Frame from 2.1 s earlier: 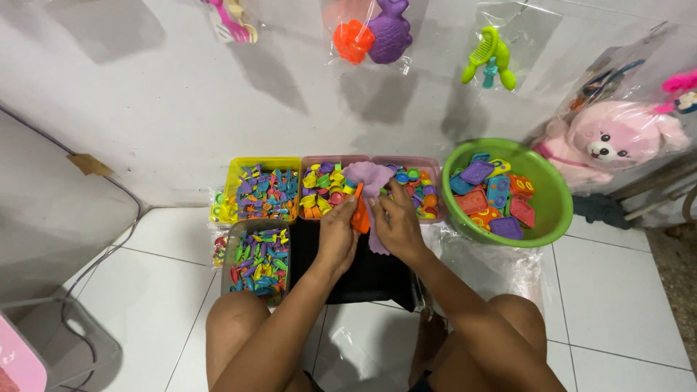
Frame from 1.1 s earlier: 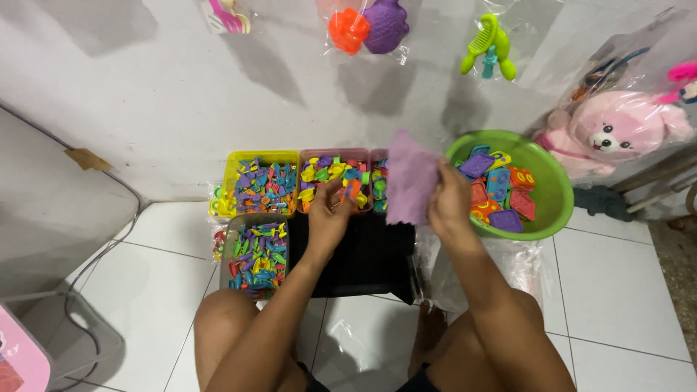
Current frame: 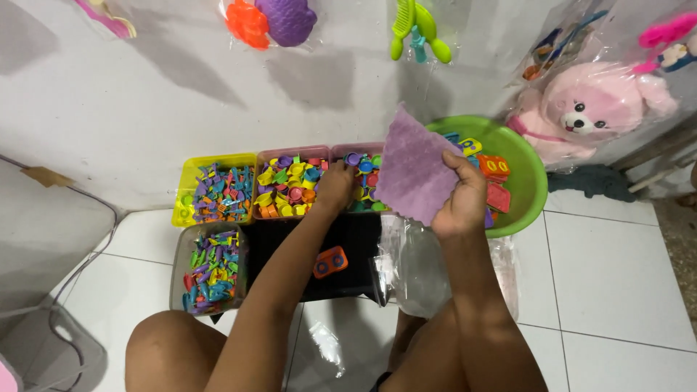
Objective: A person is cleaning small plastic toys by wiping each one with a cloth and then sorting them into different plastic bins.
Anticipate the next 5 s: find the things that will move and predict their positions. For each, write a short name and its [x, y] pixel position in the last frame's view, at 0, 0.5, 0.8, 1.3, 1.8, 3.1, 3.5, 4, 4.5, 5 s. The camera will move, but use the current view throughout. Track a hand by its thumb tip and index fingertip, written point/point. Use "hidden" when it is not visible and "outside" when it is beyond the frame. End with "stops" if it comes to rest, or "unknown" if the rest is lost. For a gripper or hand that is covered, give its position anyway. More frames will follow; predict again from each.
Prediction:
lilac cleaning cloth: [414, 169] [412, 160] [413, 162] [420, 157] [343, 175] [326, 193] [330, 191] [304, 203] [326, 192] [324, 191]
blue toy frying pan: hidden hidden hidden [357, 156] [331, 180] [308, 189] [313, 187] [309, 189] [304, 191] [311, 192]
left hand: [354, 182]/[350, 170] [366, 172]/[363, 161] [361, 177]/[359, 172] [370, 160]/[363, 160] [326, 187]/[320, 174] [301, 207]/[303, 202] [309, 209]/[310, 204] [294, 225]/[296, 226] [305, 207]/[304, 207] [318, 213]/[312, 210]
right hand: [445, 150]/[439, 145] [440, 149]/[430, 145] [442, 150]/[434, 147] [442, 149]/[439, 148] [361, 186]/[358, 188] [329, 189]/[333, 178] [332, 188]/[337, 177] [310, 217]/[311, 218] [331, 195]/[332, 185] [320, 196]/[323, 189]

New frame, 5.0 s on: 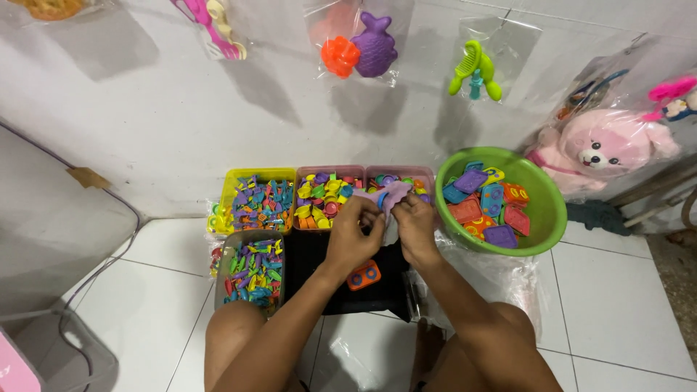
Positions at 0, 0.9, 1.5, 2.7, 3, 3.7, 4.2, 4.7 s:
lilac cleaning cloth: [390, 200] [383, 213] [376, 230] [386, 227] [380, 230] [441, 189] [454, 183] [440, 184]
blue toy frying pan: [381, 199] [370, 221] [376, 196] [365, 207] [366, 199] [351, 242] [345, 261] [345, 261]
left hand: [386, 219]/[381, 216] [372, 206]/[376, 203] [375, 208]/[373, 182] [367, 218]/[374, 196] [369, 212]/[361, 186] [350, 271]/[351, 256] [354, 207]/[353, 205] [364, 198]/[365, 184]
right hand: [385, 204]/[390, 198] [385, 213]/[390, 205] [388, 194]/[390, 205] [375, 206]/[379, 203] [380, 203]/[379, 209] [454, 177]/[452, 179] [468, 169]/[469, 171] [452, 169]/[452, 172]

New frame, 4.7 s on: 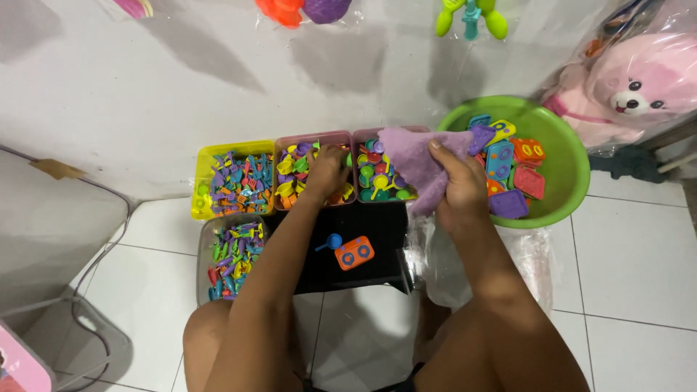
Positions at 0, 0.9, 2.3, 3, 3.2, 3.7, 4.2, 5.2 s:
lilac cleaning cloth: [419, 160] [349, 205] [361, 195] [359, 188] [359, 185] [356, 184] [362, 202] [366, 176]
green toy pot: hidden [326, 196] [303, 177] [332, 192] [331, 188] [324, 189] [330, 190] [333, 190]
left hand: [348, 171]/[349, 155] [327, 204]/[324, 182] [313, 193]/[300, 162] [337, 208]/[336, 175] [337, 207]/[335, 176] [331, 207]/[328, 178] [332, 207]/[333, 204] [340, 204]/[339, 200]
right hand: [432, 141]/[434, 144] [332, 203]/[327, 210] [370, 165]/[363, 176] [357, 195]/[360, 161] [363, 192]/[361, 166] [358, 197]/[352, 169] [364, 190]/[354, 166] [377, 174]/[361, 157]

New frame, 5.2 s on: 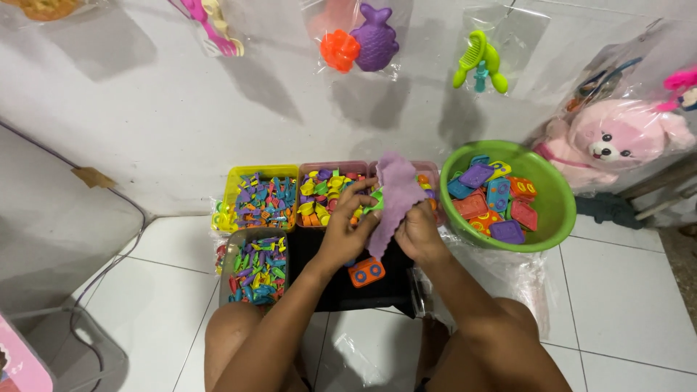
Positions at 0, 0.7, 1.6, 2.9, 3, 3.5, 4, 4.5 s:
lilac cleaning cloth: [395, 196] [391, 195] [389, 185] [369, 198] [371, 205] [389, 198] [382, 195] [381, 197]
green toy pot: [376, 201] [362, 196] [354, 191] [354, 216] [355, 219] [365, 197] [353, 187] [361, 194]
left hand: [381, 214]/[381, 210] [371, 204]/[361, 186] [351, 192]/[348, 178] [358, 191]/[360, 213] [363, 194]/[361, 217] [366, 202]/[365, 186] [362, 198]/[345, 183] [363, 208]/[358, 178]
right hand: [405, 194]/[391, 180] [406, 189]/[387, 179] [400, 183]/[398, 196] [351, 235]/[372, 222] [352, 240]/[372, 229] [388, 200]/[383, 187] [372, 221]/[366, 228] [371, 217]/[362, 226]

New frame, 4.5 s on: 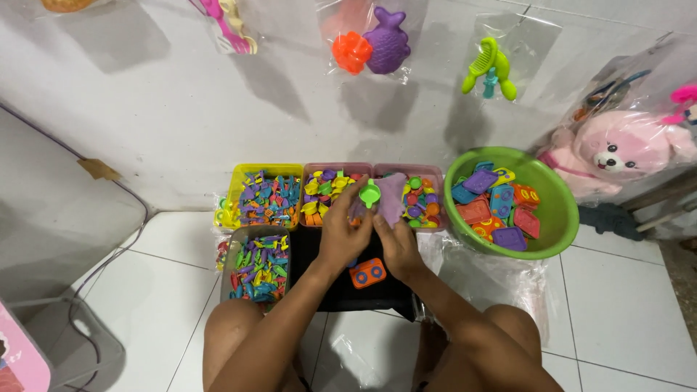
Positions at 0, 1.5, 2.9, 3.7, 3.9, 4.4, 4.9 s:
lilac cleaning cloth: [388, 198] [378, 206] [377, 211] [378, 213] [380, 206] stops
left hand: [371, 208]/[367, 179] [361, 201]/[363, 204] [367, 202]/[364, 200] [370, 205]/[367, 197] [367, 199]/[368, 198] [363, 205]/[367, 202] [383, 224]/[375, 203]
right hand: [378, 218]/[368, 227] [403, 194]/[394, 204] [372, 214]/[377, 208] [374, 215]/[381, 203] [376, 214]/[385, 198] [376, 214]/[382, 205] [385, 206]/[391, 201]

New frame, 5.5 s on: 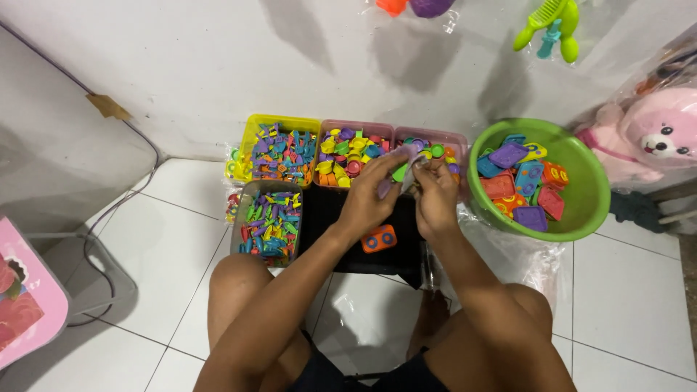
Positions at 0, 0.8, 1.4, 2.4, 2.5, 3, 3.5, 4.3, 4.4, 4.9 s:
lilac cleaning cloth: [403, 169] [434, 174] [407, 185] [182, 164] [180, 162] [178, 163] [204, 151] [348, 144] [363, 153] [371, 162]
green toy pot: [400, 172] [382, 204] hidden hidden hidden hidden [317, 198] hidden hidden hidden
purple toy spatula: hidden hidden hidden hidden hidden [278, 139] [268, 110] [367, 116] [379, 126] [377, 123]
purple toy utensil: hidden hidden hidden hidden hidden hidden [283, 123] [385, 143] [388, 146] [403, 146]
left hand: [398, 185]/[408, 154] [373, 195]/[376, 197] [371, 188]/[369, 192] [215, 164]/[229, 166] [213, 164]/[227, 165] [208, 158]/[223, 157] [219, 144]/[231, 141] [355, 130]/[359, 134] [369, 140]/[369, 139] [376, 154]/[369, 153]
right hand: [416, 163]/[423, 163] [467, 153]/[462, 151] [428, 172]/[430, 157] [263, 157]/[259, 147] [266, 159]/[261, 147] [280, 148]/[279, 140] [279, 110]/[281, 102] [377, 155]/[384, 146] [381, 156]/[383, 156] [389, 153]/[391, 153]

